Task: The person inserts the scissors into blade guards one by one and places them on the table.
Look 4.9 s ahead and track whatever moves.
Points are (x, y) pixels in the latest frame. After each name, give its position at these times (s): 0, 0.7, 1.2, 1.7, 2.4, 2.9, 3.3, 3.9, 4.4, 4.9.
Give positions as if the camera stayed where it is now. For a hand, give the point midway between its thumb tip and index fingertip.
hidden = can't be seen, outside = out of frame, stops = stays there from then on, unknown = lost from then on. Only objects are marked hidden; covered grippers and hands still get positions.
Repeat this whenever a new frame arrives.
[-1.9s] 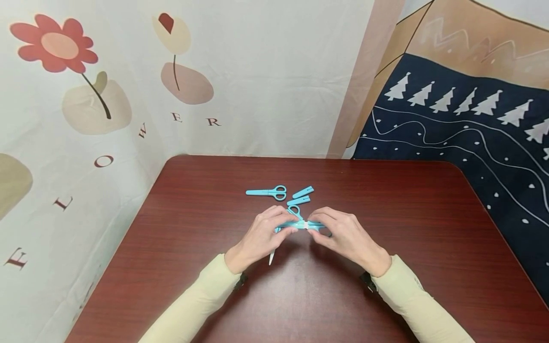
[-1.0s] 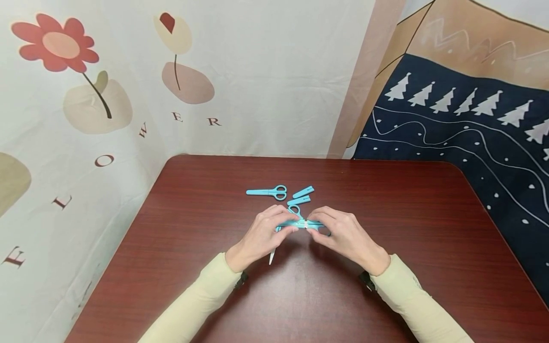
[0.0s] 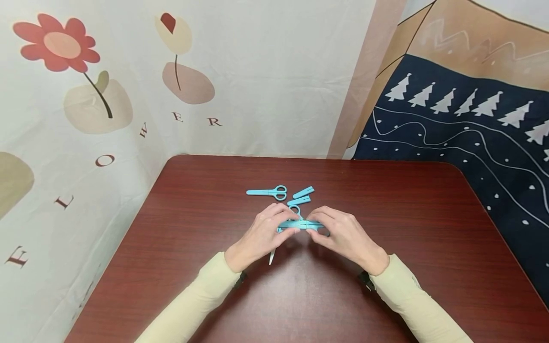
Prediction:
blue-handled scissors: (309, 225) (306, 226) (304, 225) (281, 220) (258, 209) (260, 210) (266, 212) stops
blue blade guard: (291, 225) (288, 226) (282, 226) (262, 219) (241, 210) (245, 210) (252, 212) (257, 211) stops
left hand: (292, 227) (290, 228) (283, 228) (262, 223) (240, 212) (243, 211) (249, 213) stops
right hand: (301, 228) (298, 229) (299, 226) (311, 222) (325, 224) unknown

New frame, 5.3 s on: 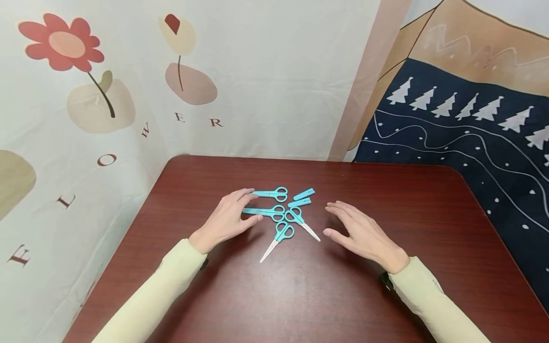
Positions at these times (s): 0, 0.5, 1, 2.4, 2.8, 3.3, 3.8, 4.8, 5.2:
blue-handled scissors: (300, 222) (300, 222) (298, 221) (319, 228) (320, 228) (321, 229) (326, 229) (358, 225) (360, 225)
blue blade guard: (299, 202) (299, 202) (299, 202) (299, 202) (299, 202) (299, 202) (299, 202) (307, 202) (309, 208)
left hand: (251, 208) (253, 212) (251, 215) (260, 218) (261, 219) (260, 219) (273, 218) (304, 209) (307, 213)
right hand: (318, 221) (306, 217) (290, 228) (314, 231) (311, 230) (311, 230) (318, 232) (350, 229) (353, 228)

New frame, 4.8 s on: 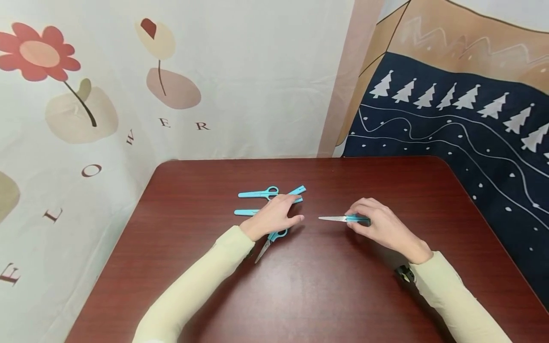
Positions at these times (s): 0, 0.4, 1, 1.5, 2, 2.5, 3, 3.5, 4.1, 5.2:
blue-handled scissors: (347, 219) (350, 219) (355, 217) (355, 217) (353, 218) (348, 217) (340, 215) (330, 215) (320, 216) (312, 218)
blue blade guard: (297, 200) (300, 205) (300, 209) (299, 211) (299, 213) (299, 209) (294, 206) (284, 213) (274, 217) (275, 220)
left hand: (294, 207) (298, 211) (297, 211) (297, 213) (297, 213) (296, 210) (291, 208) (282, 215) (273, 219) (273, 222)
right hand: (341, 224) (343, 223) (348, 221) (348, 221) (346, 222) (341, 221) (333, 220) (323, 220) (315, 220) (304, 222)

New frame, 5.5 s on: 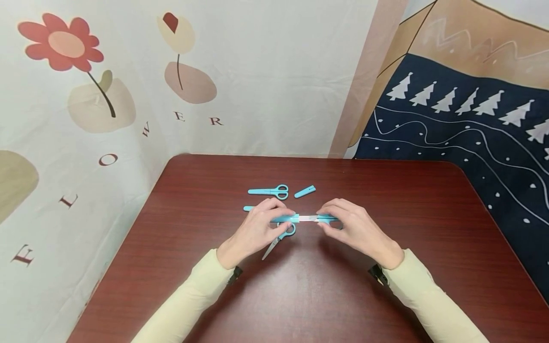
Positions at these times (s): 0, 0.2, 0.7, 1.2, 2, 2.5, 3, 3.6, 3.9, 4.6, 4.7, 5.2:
right hand: (312, 221) (311, 221) (308, 221) (305, 222) (304, 222) (302, 222) stops

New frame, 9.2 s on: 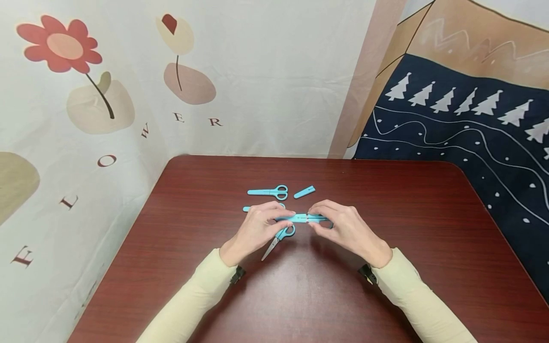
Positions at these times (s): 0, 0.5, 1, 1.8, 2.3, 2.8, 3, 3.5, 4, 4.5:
blue-handled scissors: (314, 218) (313, 218) (312, 218) (310, 219) (308, 226) (301, 228) (296, 229) (271, 225) (253, 227) (262, 229)
blue blade guard: (294, 218) (294, 218) (294, 218) (294, 219) (289, 228) (283, 229) (277, 229) (251, 226) (236, 225) (248, 229)
left hand: (286, 221) (286, 221) (286, 221) (286, 223) (285, 230) (282, 233) (275, 231) (249, 228) (232, 228) (241, 232)
right hand: (303, 221) (302, 221) (302, 222) (301, 223) (298, 228) (291, 231) (289, 227) (301, 217) (310, 216) (311, 218)

